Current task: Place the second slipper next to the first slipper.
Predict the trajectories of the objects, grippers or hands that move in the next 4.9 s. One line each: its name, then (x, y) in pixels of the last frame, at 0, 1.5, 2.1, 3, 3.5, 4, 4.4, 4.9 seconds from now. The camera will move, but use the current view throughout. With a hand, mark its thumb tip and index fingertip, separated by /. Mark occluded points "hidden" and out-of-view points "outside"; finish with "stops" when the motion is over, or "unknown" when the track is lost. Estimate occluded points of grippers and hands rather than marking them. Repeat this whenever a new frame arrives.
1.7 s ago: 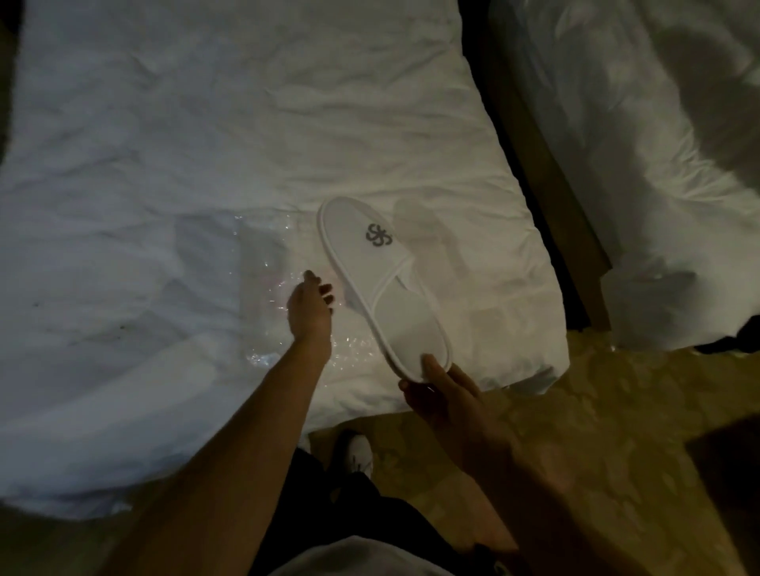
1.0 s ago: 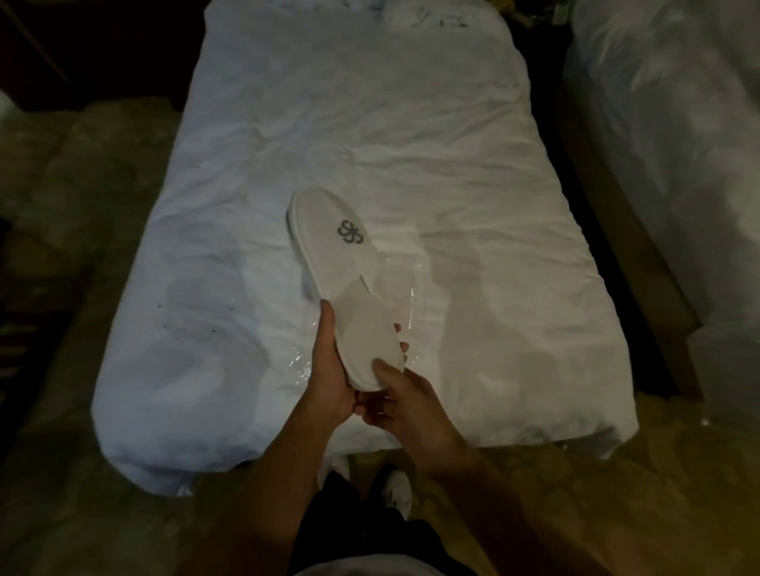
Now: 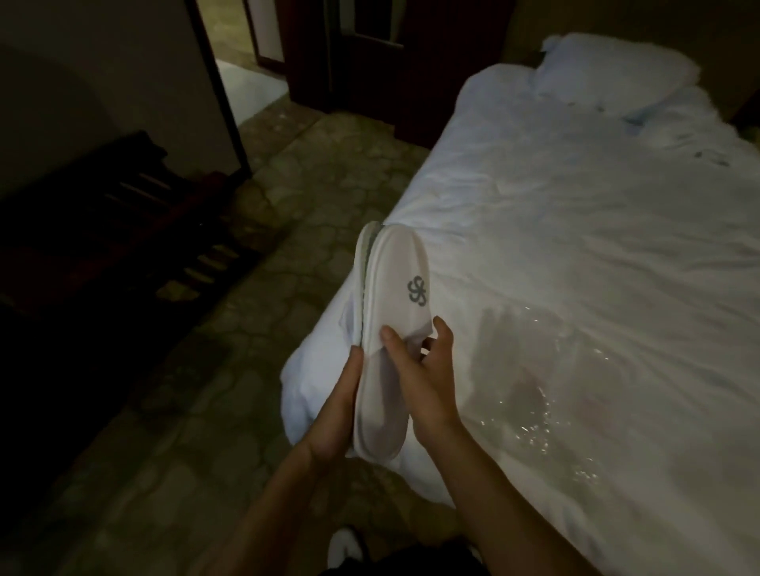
white slipper with grey flower logo: (394, 338) (235, 182) (197, 151) (193, 134) (204, 188) (227, 190) (233, 233) (264, 273)
white slipper with grey flower logo: (361, 327) (174, 155) (134, 120) (181, 170) (168, 204) (199, 172) (204, 211) (224, 248)
left hand: (360, 354)/(393, 372) (166, 202)/(155, 171) (119, 153)/(123, 149) (157, 149)/(160, 139) (176, 166)/(189, 159) (181, 186)/(203, 194) (189, 225)/(202, 218) (210, 258)/(217, 254)
right hand: (382, 327)/(435, 308) (224, 166)/(267, 171) (186, 137)/(228, 148) (199, 137)/(253, 120) (169, 194)/(198, 196) (209, 173)/(224, 170) (232, 215)/(242, 227) (274, 275)/(270, 268)

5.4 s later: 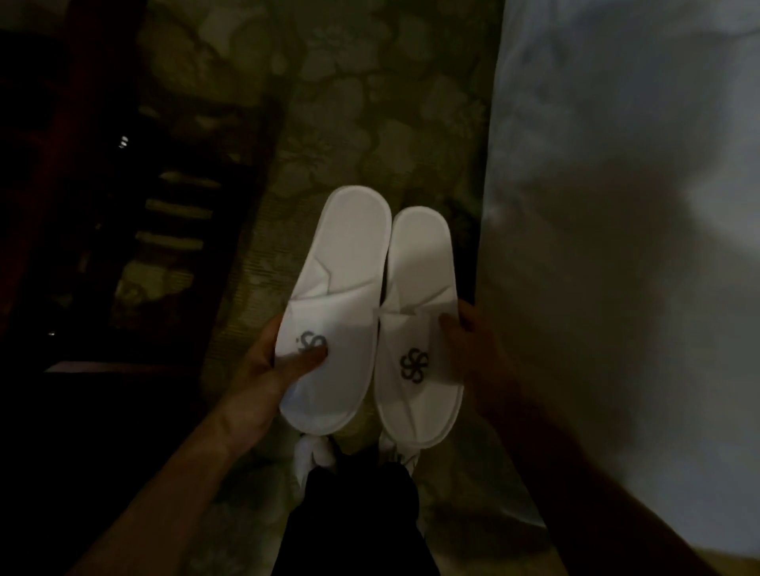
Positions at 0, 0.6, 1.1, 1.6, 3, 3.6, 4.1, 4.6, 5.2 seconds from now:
white slipper with grey flower logo: (418, 324) (421, 320) (407, 326) (414, 338) (428, 344) stops
white slipper with grey flower logo: (336, 309) (349, 307) (355, 318) (374, 329) (394, 335) stops
left hand: (323, 350)/(312, 306) (345, 343)/(328, 304) (346, 334)/(340, 317) (366, 333)/(360, 317) (390, 343)/(385, 306) stops
right hand: (446, 314)/(436, 297) (443, 310)/(436, 293) (422, 318)/(422, 303) (426, 332)/(432, 319) (410, 363)/(434, 337) (421, 371)/(439, 346) (409, 361)/(428, 334) stops

